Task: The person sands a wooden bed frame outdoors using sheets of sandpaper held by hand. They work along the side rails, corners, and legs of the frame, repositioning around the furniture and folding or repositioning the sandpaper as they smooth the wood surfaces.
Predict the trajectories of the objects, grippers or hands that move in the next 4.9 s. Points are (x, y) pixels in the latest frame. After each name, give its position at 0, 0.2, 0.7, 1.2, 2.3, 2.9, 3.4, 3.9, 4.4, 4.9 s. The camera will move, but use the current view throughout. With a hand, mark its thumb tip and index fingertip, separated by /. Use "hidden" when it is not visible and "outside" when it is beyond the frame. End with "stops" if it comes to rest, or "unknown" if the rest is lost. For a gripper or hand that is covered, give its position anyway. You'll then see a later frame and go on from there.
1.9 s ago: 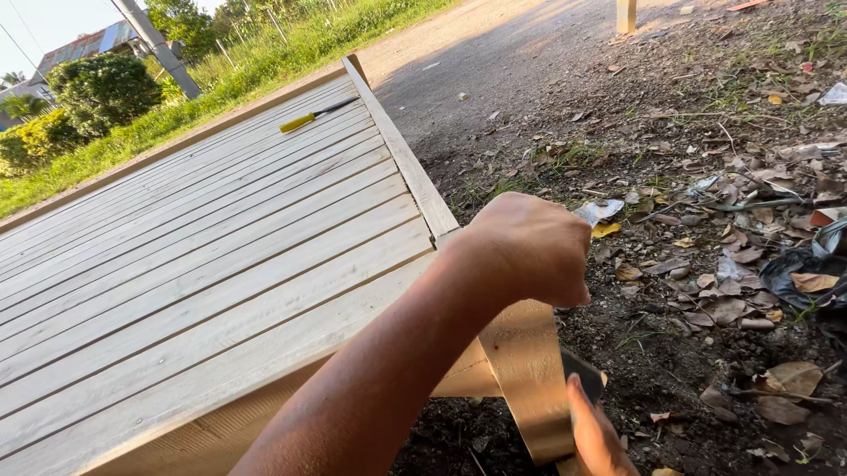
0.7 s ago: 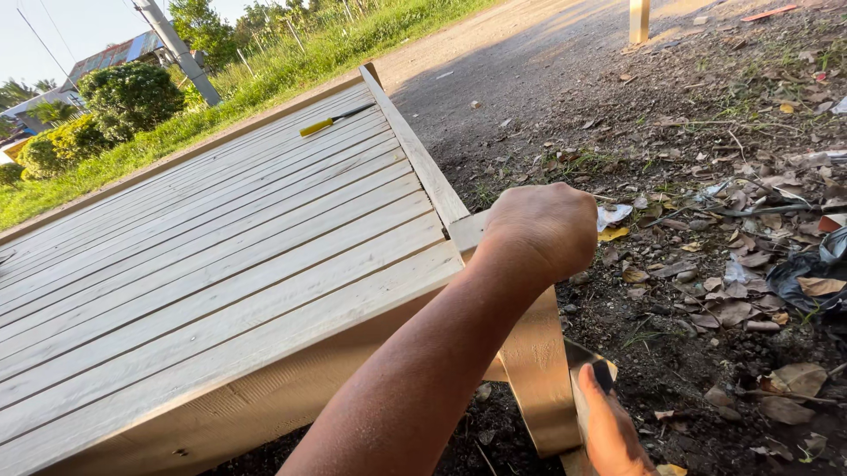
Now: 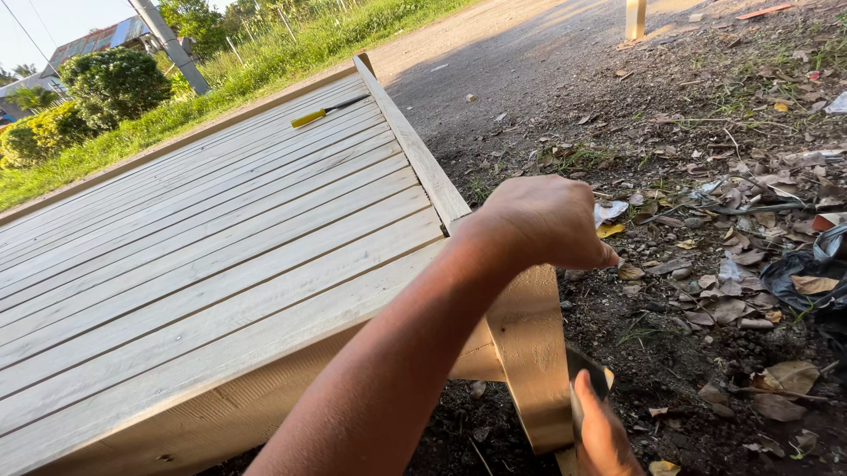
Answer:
dark gray sandpaper sheet: (588, 378) (588, 391) (593, 385) (575, 361) (555, 340) (553, 397) (558, 401) (561, 399) (543, 403) (531, 366)
left hand: (600, 260)/(564, 246) (618, 231)/(559, 235) (608, 203)/(593, 203) (590, 157)/(581, 171) (597, 284)/(576, 266) (596, 282)/(575, 260) (595, 274)/(575, 254) (591, 275)/(569, 257) (603, 232)/(561, 242) (531, 176)/(557, 198)
right hand: (572, 338)/(569, 330) (576, 351)/(566, 368) (591, 355)/(569, 363) (527, 361)/(564, 313) (492, 354)/(505, 309) (498, 380)/(504, 339) (494, 396)/(495, 353) (503, 391)/(507, 345) (476, 406)/(459, 370) (479, 376)/(465, 350)

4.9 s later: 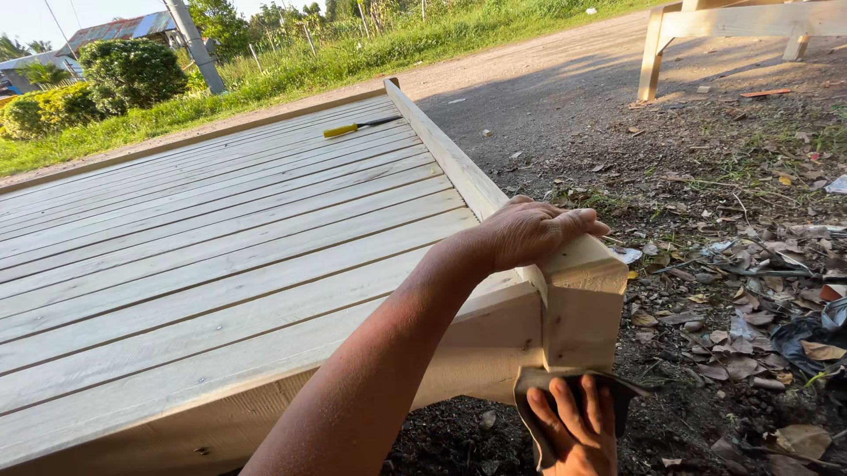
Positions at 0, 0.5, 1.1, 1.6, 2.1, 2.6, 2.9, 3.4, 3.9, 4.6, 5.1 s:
dark gray sandpaper sheet: (573, 399) (580, 387) (580, 277) (603, 278) (607, 335) (614, 412) (612, 440) (611, 439) (669, 333) (599, 321) (529, 271)
left hand: (590, 213)/(604, 237) (572, 177)/(599, 227) (551, 149)/(598, 212) (552, 145)/(600, 213) (594, 182)/(611, 232) (592, 186)/(616, 228) (598, 191)/(620, 233) (575, 170)/(571, 155) (506, 182)/(512, 157) (469, 231)/(459, 205) (447, 235)/(466, 214)
right hand: (515, 405)/(507, 376) (518, 394)/(518, 355) (517, 325)/(525, 277) (534, 319)/(546, 272) (549, 365)/(572, 314) (623, 385)/(591, 374) (609, 405)/(590, 421) (587, 368)/(567, 352) (664, 305)/(649, 303) (543, 369)/(525, 317) (486, 304)/(472, 266)

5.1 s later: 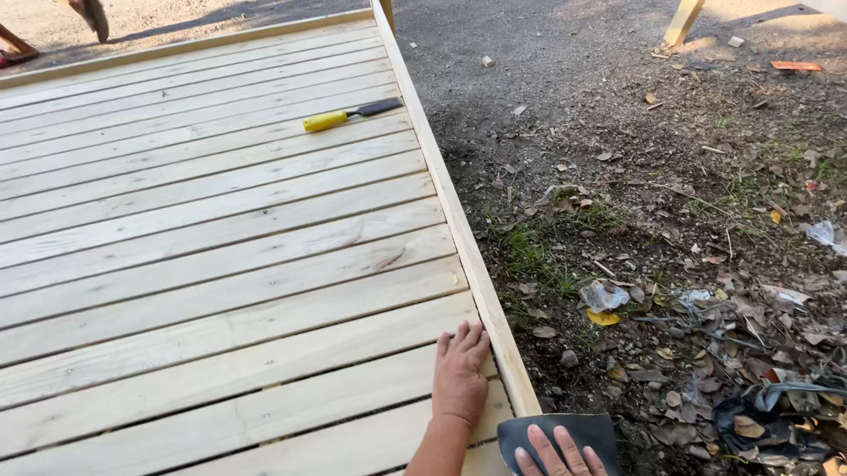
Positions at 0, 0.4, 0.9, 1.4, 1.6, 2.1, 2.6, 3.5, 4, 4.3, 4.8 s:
dark gray sandpaper sheet: (557, 446) (550, 423) (531, 394) (508, 360) (496, 283) (480, 267) (469, 261) (441, 288) (455, 353) (478, 456) (470, 445)
left hand: (471, 351)/(490, 321) (440, 354)/(438, 307) (444, 356)/(443, 316) (439, 350)/(428, 319) (436, 352)/(425, 320) (432, 359)/(422, 328) (411, 364)/(380, 340) outside outside outside outside
right hand: (511, 466)/(501, 423) (499, 418)/(486, 392) (492, 396)/(476, 369) (484, 391)/(462, 360) (487, 321)/(467, 294) (479, 308)/(452, 293) (466, 294)/(439, 286) (459, 338)/(446, 344) (481, 430)/(487, 414) outside outside

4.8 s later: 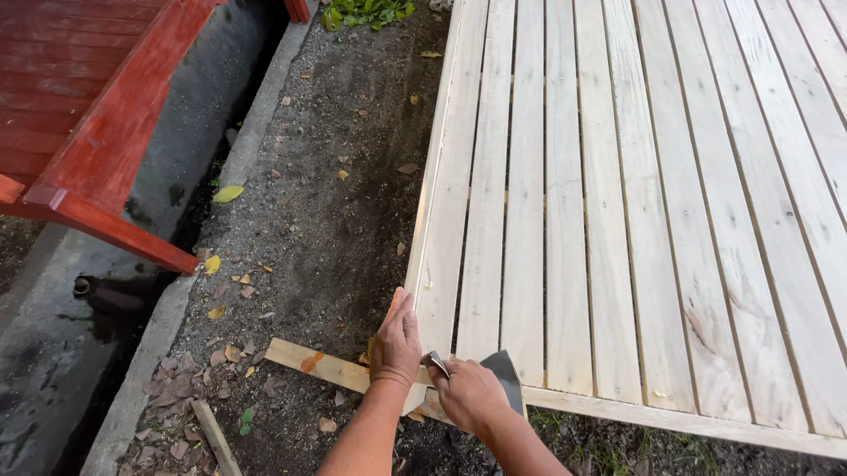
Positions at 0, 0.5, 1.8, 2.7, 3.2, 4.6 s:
dark gray sandpaper sheet: (490, 378) (625, 406) (818, 432) (605, 408) (511, 388) (381, 362)
left hand: (410, 307)/(410, 290) (455, 331)/(434, 300) (585, 366)/(564, 327) (489, 331)/(484, 306) (469, 349)/(481, 333) (401, 360)/(370, 346)
right hand: (436, 369)/(449, 388) (572, 396)/(569, 397) (755, 415)/(745, 422) (554, 410)/(560, 371) (538, 343)/(505, 355) (422, 336)/(436, 332)

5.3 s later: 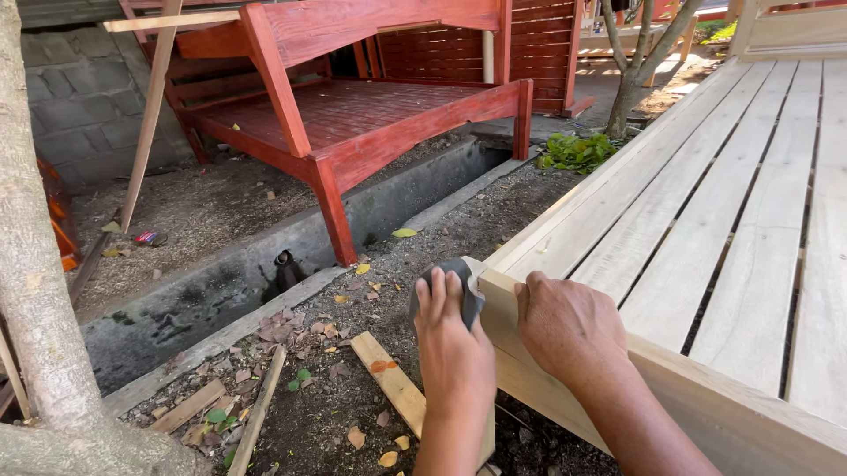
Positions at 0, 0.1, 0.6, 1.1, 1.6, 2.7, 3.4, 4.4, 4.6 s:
dark gray sandpaper sheet: (447, 291) (447, 291) (441, 276) (445, 333) (451, 362) (454, 368) (458, 443) (457, 411) (465, 410)
left hand: (468, 294)/(448, 270) (473, 298)/(449, 264) (479, 278)/(466, 254) (481, 337)/(438, 302) (491, 377)/(446, 336) (485, 379)/(453, 352) (454, 423)/(466, 424) (462, 410)/(447, 400) (465, 414)/(488, 422)
right hand: (518, 285)/(539, 307) (519, 282)/(540, 304) (514, 275)/(534, 297) (506, 274)/(527, 292) (472, 266)/(481, 252) (456, 290)/(467, 256) (515, 393)/(497, 387) (532, 375)/(516, 382) (530, 376)/(512, 383)

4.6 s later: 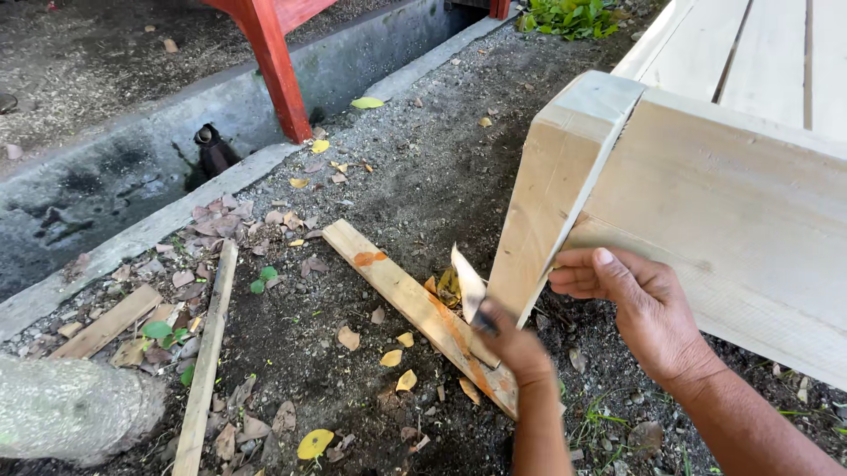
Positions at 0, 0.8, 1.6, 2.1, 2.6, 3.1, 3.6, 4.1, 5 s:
dark gray sandpaper sheet: (474, 294) (494, 233) (466, 320) (463, 313) (467, 281) (513, 82) (473, 164) (482, 97) (493, 181)
left hand: (479, 298)/(497, 304) (496, 261)/(494, 254) (467, 312)/(483, 307) (465, 309)/(481, 301) (485, 265)/(483, 263) (570, 121)/(546, 47) (519, 171)/(524, 142) (543, 110)/(551, 69) (534, 176)/(540, 147)
right hand: (604, 249)/(563, 260) (611, 235)/(585, 217) (595, 250)/(578, 223) (607, 237)/(571, 224) (810, 145)/(681, 136) (809, 122)/(655, 135) (719, 112)/(685, 89) (705, 123)/(668, 131) (708, 136)/(683, 147)

